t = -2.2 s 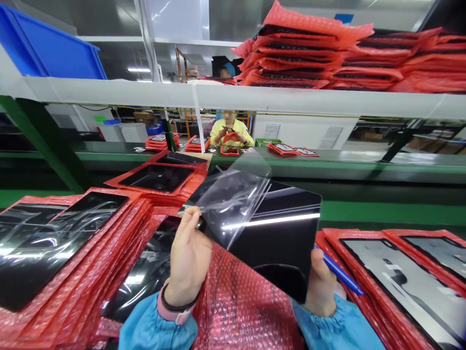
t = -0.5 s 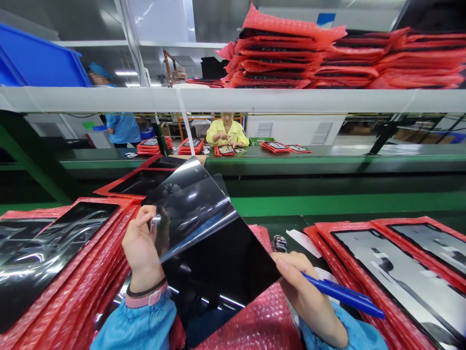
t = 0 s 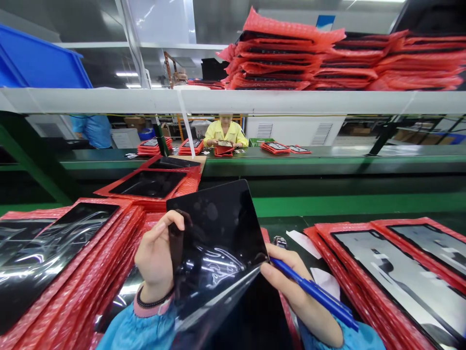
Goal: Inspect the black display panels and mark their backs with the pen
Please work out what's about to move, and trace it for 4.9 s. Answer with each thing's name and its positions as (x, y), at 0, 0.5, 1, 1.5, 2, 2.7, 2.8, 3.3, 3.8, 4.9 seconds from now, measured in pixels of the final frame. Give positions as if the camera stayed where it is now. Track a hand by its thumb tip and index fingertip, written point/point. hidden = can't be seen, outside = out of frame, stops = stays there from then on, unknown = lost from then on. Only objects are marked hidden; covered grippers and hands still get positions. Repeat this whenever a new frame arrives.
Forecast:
black display panel: (222, 272) (225, 273) (225, 271) (232, 269) (268, 279) (261, 275) (259, 273) (260, 269) (261, 277) (260, 288)
blue pen: (313, 292) (296, 303) (282, 292) (327, 311) (355, 275) (316, 243) (314, 240) (309, 236) (311, 235) (334, 243)
left hand: (165, 222)/(181, 231) (171, 234)/(184, 241) (169, 252)/(184, 256) (194, 261)/(203, 274) unknown
right hand: (259, 264)/(247, 250) (245, 288)/(244, 232) (244, 290)/(290, 254) (257, 291)/(280, 299) (310, 247)/(334, 251) (285, 223)/(296, 219) (283, 221)/(294, 217) (282, 220)/(289, 216) (281, 219)/(289, 216) (298, 219)/(308, 214)

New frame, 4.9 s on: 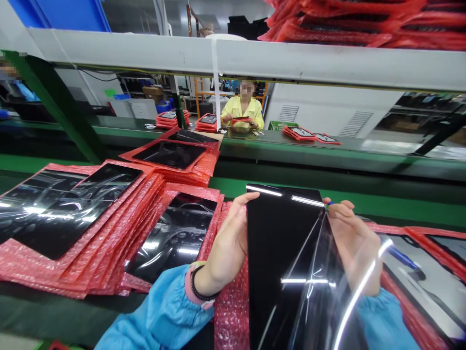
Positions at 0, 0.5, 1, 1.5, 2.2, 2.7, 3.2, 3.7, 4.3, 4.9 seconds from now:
black display panel: (291, 272) (294, 302) (260, 306) (260, 295) (174, 234) (177, 244) (164, 236) stops
blue pen: (379, 243) (326, 223) (282, 232) (289, 231) (277, 230) (309, 249) (308, 251) (313, 281) (298, 282) (322, 280)
red bubble wrap sleeve: (233, 306) (233, 306) (233, 306) (220, 301) (177, 290) (174, 299) (220, 228) stops
left hand: (247, 204)/(259, 194) (236, 210)/(229, 192) (226, 253)/(223, 240) (240, 232)/(233, 206) (162, 203)/(162, 178) (194, 218)/(199, 199) (234, 250)/(234, 225) (233, 241)/(228, 229) (231, 241)/(230, 228) (250, 241)/(244, 221)
right hand: (334, 211)/(348, 207) (297, 212)/(304, 198) (266, 226)/(270, 216) (271, 221)/(275, 216) (263, 227)/(265, 217) (296, 232)/(295, 223) (299, 240)/(296, 231) (294, 256)/(276, 263) (266, 271)/(282, 287) (284, 257)/(285, 268)

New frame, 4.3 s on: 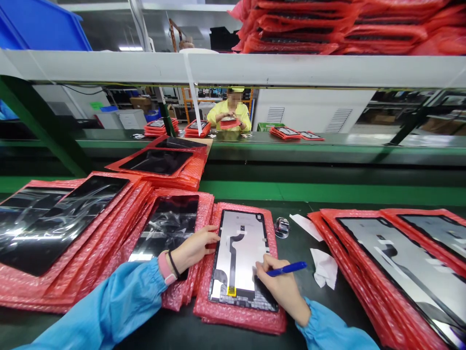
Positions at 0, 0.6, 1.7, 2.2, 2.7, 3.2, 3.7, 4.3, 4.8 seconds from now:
black display panel: (244, 257) (244, 254) (233, 209) (236, 216) (232, 216) (231, 209) (228, 204) (228, 202) (232, 204)
blue pen: (284, 270) (303, 264) (321, 236) (317, 241) (312, 250) (325, 240) (314, 244) (311, 237) (317, 242)
left hand: (221, 239)/(220, 228) (238, 237)/(232, 219) (207, 189)/(199, 174) (213, 197)/(204, 180) (211, 197)/(202, 181) (208, 196)/(197, 179) (213, 203)/(196, 188) (213, 204)/(197, 191) (214, 208)/(201, 192)
right hand: (255, 264)/(270, 277) (268, 247)/(271, 259) (274, 217)/(270, 200) (269, 211)/(269, 222) (262, 240)/(254, 213) (274, 209)/(272, 210) (272, 209)/(274, 213) (271, 205)/(273, 204) (276, 208)/(277, 218)

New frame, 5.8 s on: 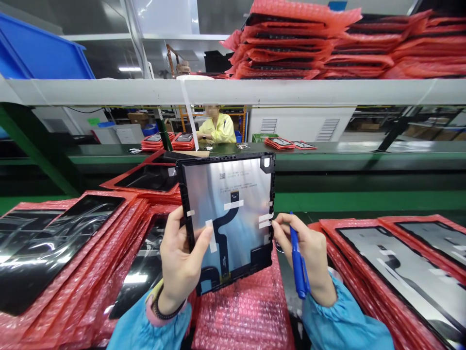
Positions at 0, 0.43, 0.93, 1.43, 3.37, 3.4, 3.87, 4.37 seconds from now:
black display panel: (227, 222) (231, 222) (247, 205) (250, 224) (258, 233) (258, 233) (259, 263) (247, 270)
blue pen: (297, 258) (320, 252) (308, 235) (308, 251) (310, 273) (308, 274) (291, 326) (326, 323)
left hand: (209, 225)/(194, 208) (210, 220)/(197, 203) (220, 231)/(231, 215) (256, 278)/(268, 273) (275, 306)/(277, 289) (272, 301)/(276, 289) (165, 314)/(176, 288) outside/(123, 331)
right hand: (273, 222)/(273, 226) (271, 224)/(271, 225) (283, 217)/(272, 200) (286, 236)/(262, 219) (284, 256)/(274, 234) (284, 256)/(274, 234) (268, 305)/(274, 273) (312, 303)/(297, 287)

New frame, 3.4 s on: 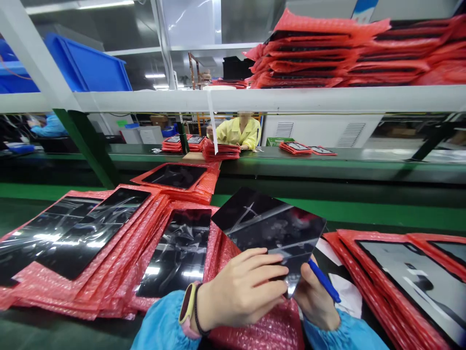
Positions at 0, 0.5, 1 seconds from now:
black display panel: (271, 236) (270, 266) (258, 272)
blue pen: (323, 279) (303, 331) (340, 336)
left hand: (286, 299)/(290, 288) (187, 296)/(198, 274) (143, 328)/(153, 304)
right hand: (298, 259)/(289, 237) (280, 306)/(286, 277) (325, 314)/(310, 296)

